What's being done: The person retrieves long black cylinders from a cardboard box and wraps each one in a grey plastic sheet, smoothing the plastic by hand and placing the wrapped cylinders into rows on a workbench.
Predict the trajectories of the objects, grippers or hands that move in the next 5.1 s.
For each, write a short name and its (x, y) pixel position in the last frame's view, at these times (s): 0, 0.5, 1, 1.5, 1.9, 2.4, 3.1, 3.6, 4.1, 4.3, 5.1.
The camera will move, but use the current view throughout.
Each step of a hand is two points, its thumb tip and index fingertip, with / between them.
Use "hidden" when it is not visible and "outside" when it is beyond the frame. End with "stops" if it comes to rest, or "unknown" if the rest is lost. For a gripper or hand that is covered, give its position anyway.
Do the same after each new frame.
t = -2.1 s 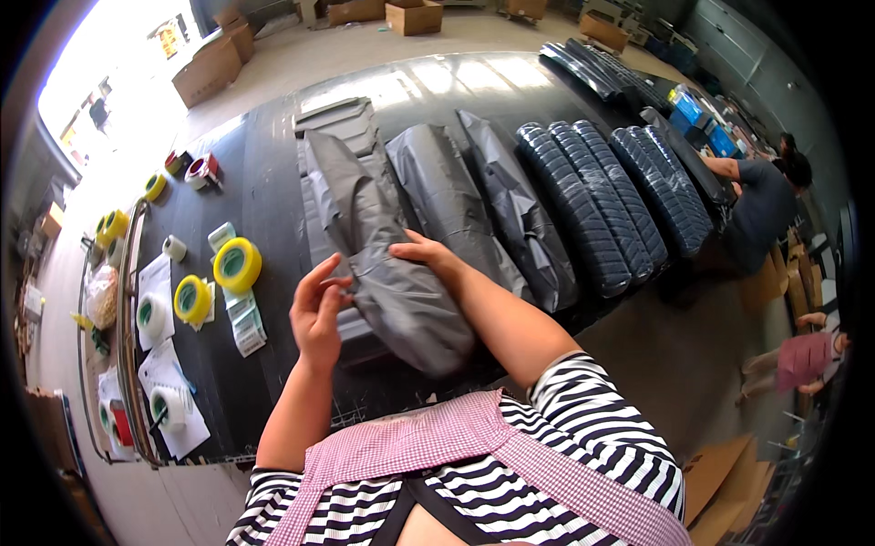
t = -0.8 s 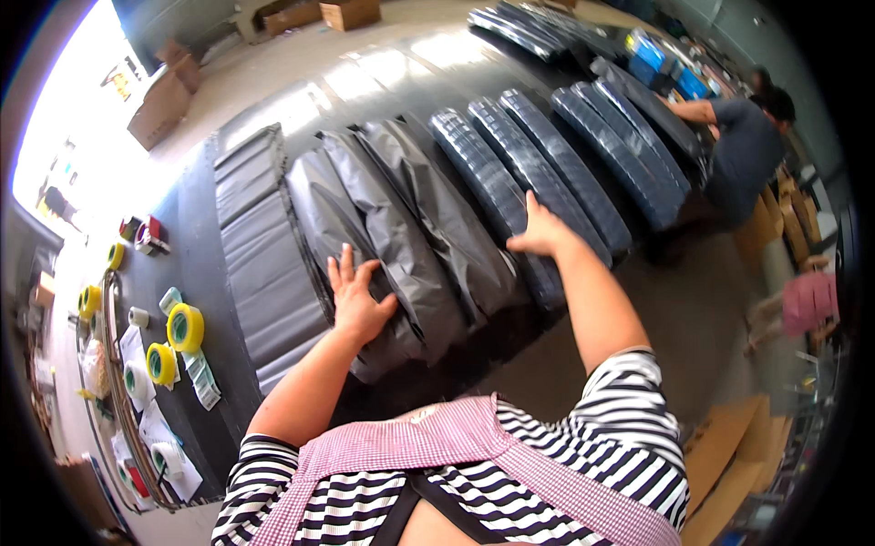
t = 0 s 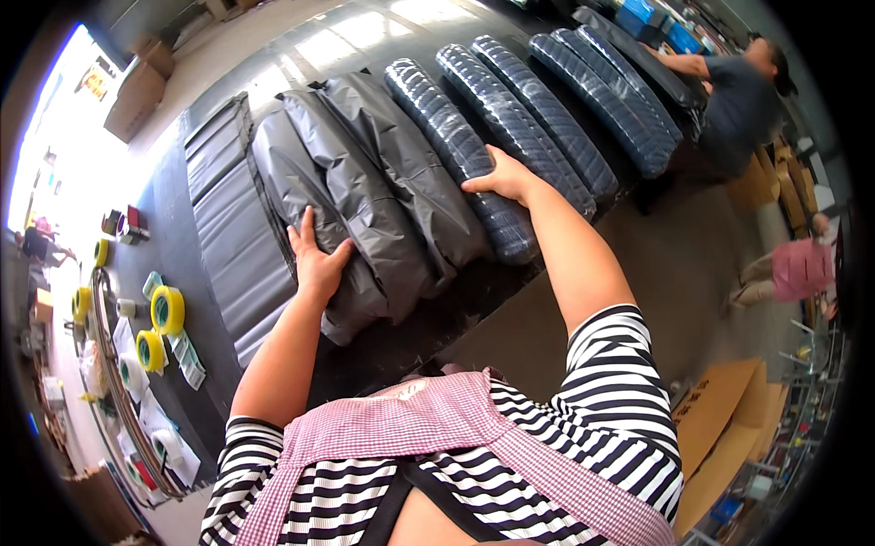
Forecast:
grey wrapped cylinder: (358, 198) (405, 139) (386, 140) stops
grey wrapped cylinder: (312, 218) (360, 176) (353, 175) stops
grey wrapped cylinder: (407, 171) (438, 126) (419, 144) stops
black cylinder in clear film: (462, 157) (521, 103) (383, 272) (388, 273) (391, 284) (319, 356) (350, 369) (319, 351) (296, 325) (296, 332) hidden
grey plastic bag: (235, 225) (235, 225) (245, 224) (241, 225) (241, 227) (233, 219) (223, 239) (215, 213) (227, 193) (229, 224) (230, 266)
left hand: (350, 244)/(308, 207) (417, 188)/(373, 156) (284, 343)/(280, 325) (278, 337)/(280, 328) (275, 329)/(280, 323) (278, 314)/(279, 305) (249, 328)/(245, 324) (228, 281)/(225, 281) (209, 265)/(212, 261) (234, 304)/(235, 302) (270, 386)/(237, 365)
right hand: (467, 187)/(481, 152) (565, 202)/(549, 145) (445, 378)/(445, 306) (440, 363)/(436, 297) (428, 358)/(431, 295) (387, 440)/(387, 374) (401, 461)/(410, 400) (339, 420)/(345, 350) (266, 249)/(273, 224) (296, 299)/(295, 289) (339, 400)/(349, 392)

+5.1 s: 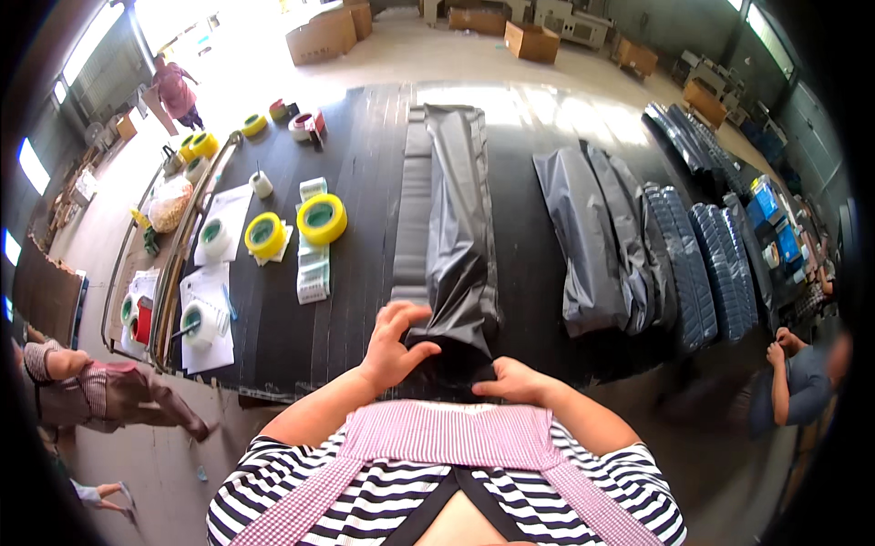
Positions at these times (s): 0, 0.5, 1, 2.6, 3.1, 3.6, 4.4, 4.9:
grey plastic bag: (458, 232) (408, 269) (453, 258) (442, 292) (454, 287) (451, 251) (465, 267) (458, 261)
left hand: (436, 345)/(421, 309) (394, 391)/(396, 392) (437, 393)/(432, 399) (323, 421)/(324, 406) (421, 347)/(422, 344) (428, 324)/(438, 324) (430, 291)/(419, 296) (457, 276)/(445, 247)
right hand: (473, 391)/(479, 390) (461, 401)/(464, 398) (513, 382)/(507, 379) (528, 358)/(523, 345) (512, 338)/(508, 336) (499, 323)/(504, 327) (509, 279)/(516, 290) (453, 287)/(470, 257)

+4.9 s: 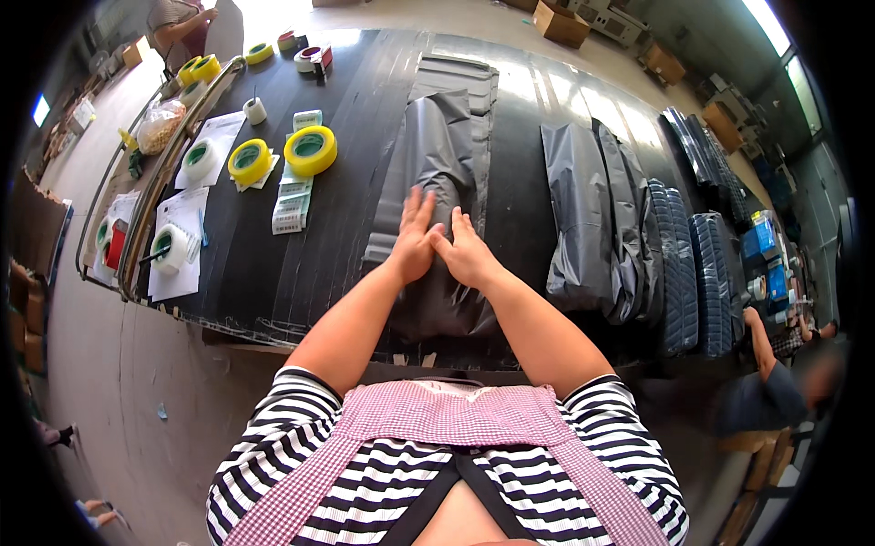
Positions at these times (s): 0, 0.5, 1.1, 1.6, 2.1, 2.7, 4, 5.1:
black cylinder in clear film: (675, 263) (675, 263) (656, 258) (683, 276) (644, 300) (593, 291) (438, 320) (443, 262)
grey plastic bag: (444, 212) (518, 204) (531, 211) (527, 209) stops
grey plastic bag: (394, 191) (394, 191) (394, 191) (394, 191) (394, 191) (440, 172) (446, 159) (447, 120)
left hand: (441, 226)/(432, 195) (527, 216)/(520, 184) (532, 248)/(526, 201) (524, 243)/(522, 198) (454, 224)/(463, 200) (409, 257)/(422, 236) (413, 225)/(416, 226) (417, 154)/(415, 156)
right hand: (434, 238)/(458, 210) (533, 207)/(538, 210) (650, 308)/(673, 296) (686, 335)/(681, 313) (666, 347)/(620, 318) (622, 314)/(570, 285) (440, 422)/(481, 370) (468, 183)/(490, 161)

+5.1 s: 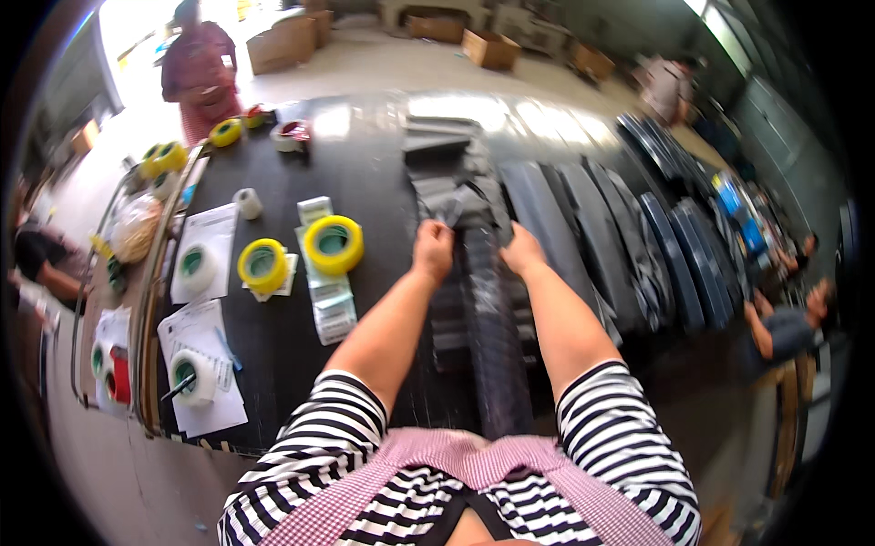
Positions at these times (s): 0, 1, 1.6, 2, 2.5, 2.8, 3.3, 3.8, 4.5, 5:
grey plastic bag: (454, 184) (505, 221) (484, 268) (491, 304) (480, 296) (479, 288) (486, 285) (484, 278) (492, 280) (478, 278)
left hand: (449, 229)/(447, 232) (518, 339)/(517, 335) (450, 399)/(439, 388) (457, 414)/(459, 400) (475, 420)/(478, 423) (345, 510)/(345, 502) (429, 355)/(434, 342) (437, 334)/(445, 327) (463, 365)/(458, 345) (432, 309)/(431, 316)
right hand: (500, 249)/(513, 223) (505, 381)/(500, 388) (512, 408)/(505, 413) (513, 431)/(507, 428) (517, 427)/(514, 426) (543, 387)/(540, 372) (536, 355)/(531, 354) (517, 346)/(514, 344) (528, 342)/(517, 337) (512, 288)/(515, 302)

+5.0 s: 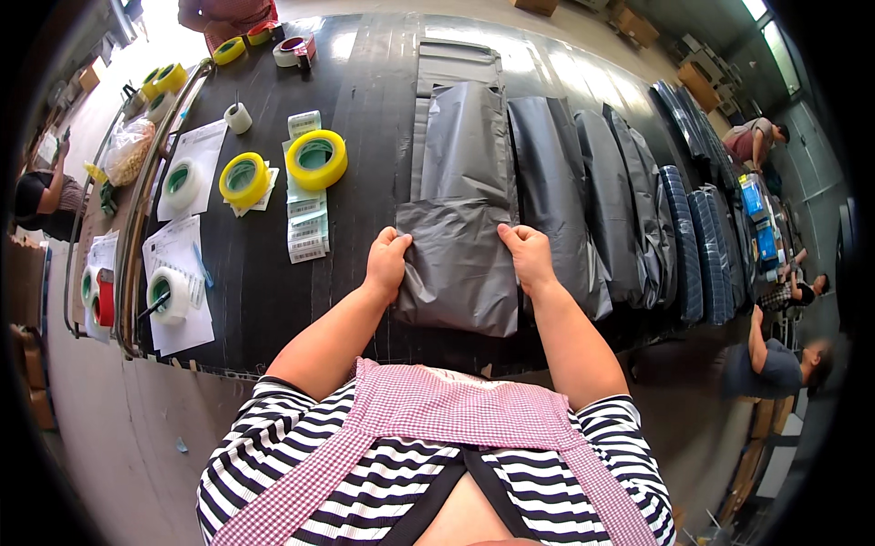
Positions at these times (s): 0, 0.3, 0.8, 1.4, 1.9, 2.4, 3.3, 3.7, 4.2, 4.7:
black cylinder in clear film: (685, 242) (685, 242) (685, 242) (685, 242) (685, 242) (682, 245) (690, 254) (715, 301) (533, 298) (502, 321)
grey plastic bag: (462, 207) (463, 210) (467, 200) (652, 225) (670, 224) (674, 235) stops
grey plastic bag: (420, 143) (420, 143) (420, 143) (420, 143) (474, 156) (482, 144) (468, 175) (471, 183) (452, 186) (457, 168)
left hand: (409, 236)/(407, 243) (425, 240)/(413, 252) (457, 242)/(453, 198) (449, 270)/(461, 248) (445, 290)/(457, 269) (450, 283)/(460, 267) (448, 275)/(451, 253) (436, 285)/(438, 274) (441, 279)/(440, 279) (444, 273)/(443, 272)
right hand: (500, 225)/(501, 241) (498, 233)/(506, 252) (457, 222)/(495, 199) (653, 272)/(643, 237) (654, 239)/(675, 223) (681, 269)/(696, 247) (701, 281)/(697, 268) (704, 360)/(686, 319) (543, 409)/(567, 331) (505, 427)/(544, 360)

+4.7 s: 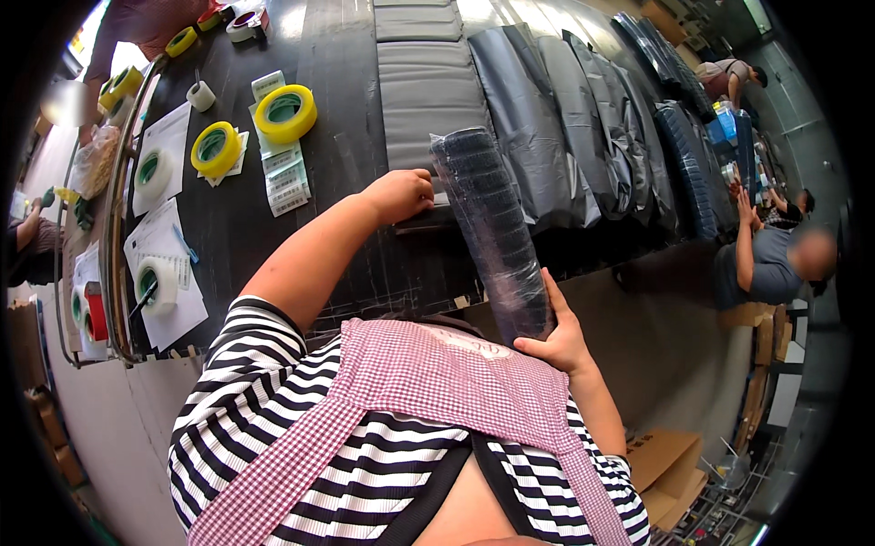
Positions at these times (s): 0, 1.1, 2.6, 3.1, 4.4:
grey plastic bag: (427, 96) (427, 84) (438, 161) (409, 141) (412, 118)
left hand: (429, 201)/(427, 200) (435, 160)/(433, 161) (446, 293)/(441, 292) (440, 296)/(437, 293) (432, 239)/(428, 232)
right hand: (518, 344)/(544, 270) (513, 333)/(540, 266) (496, 304)/(492, 294) (475, 314)/(459, 301) (452, 274)/(447, 270)

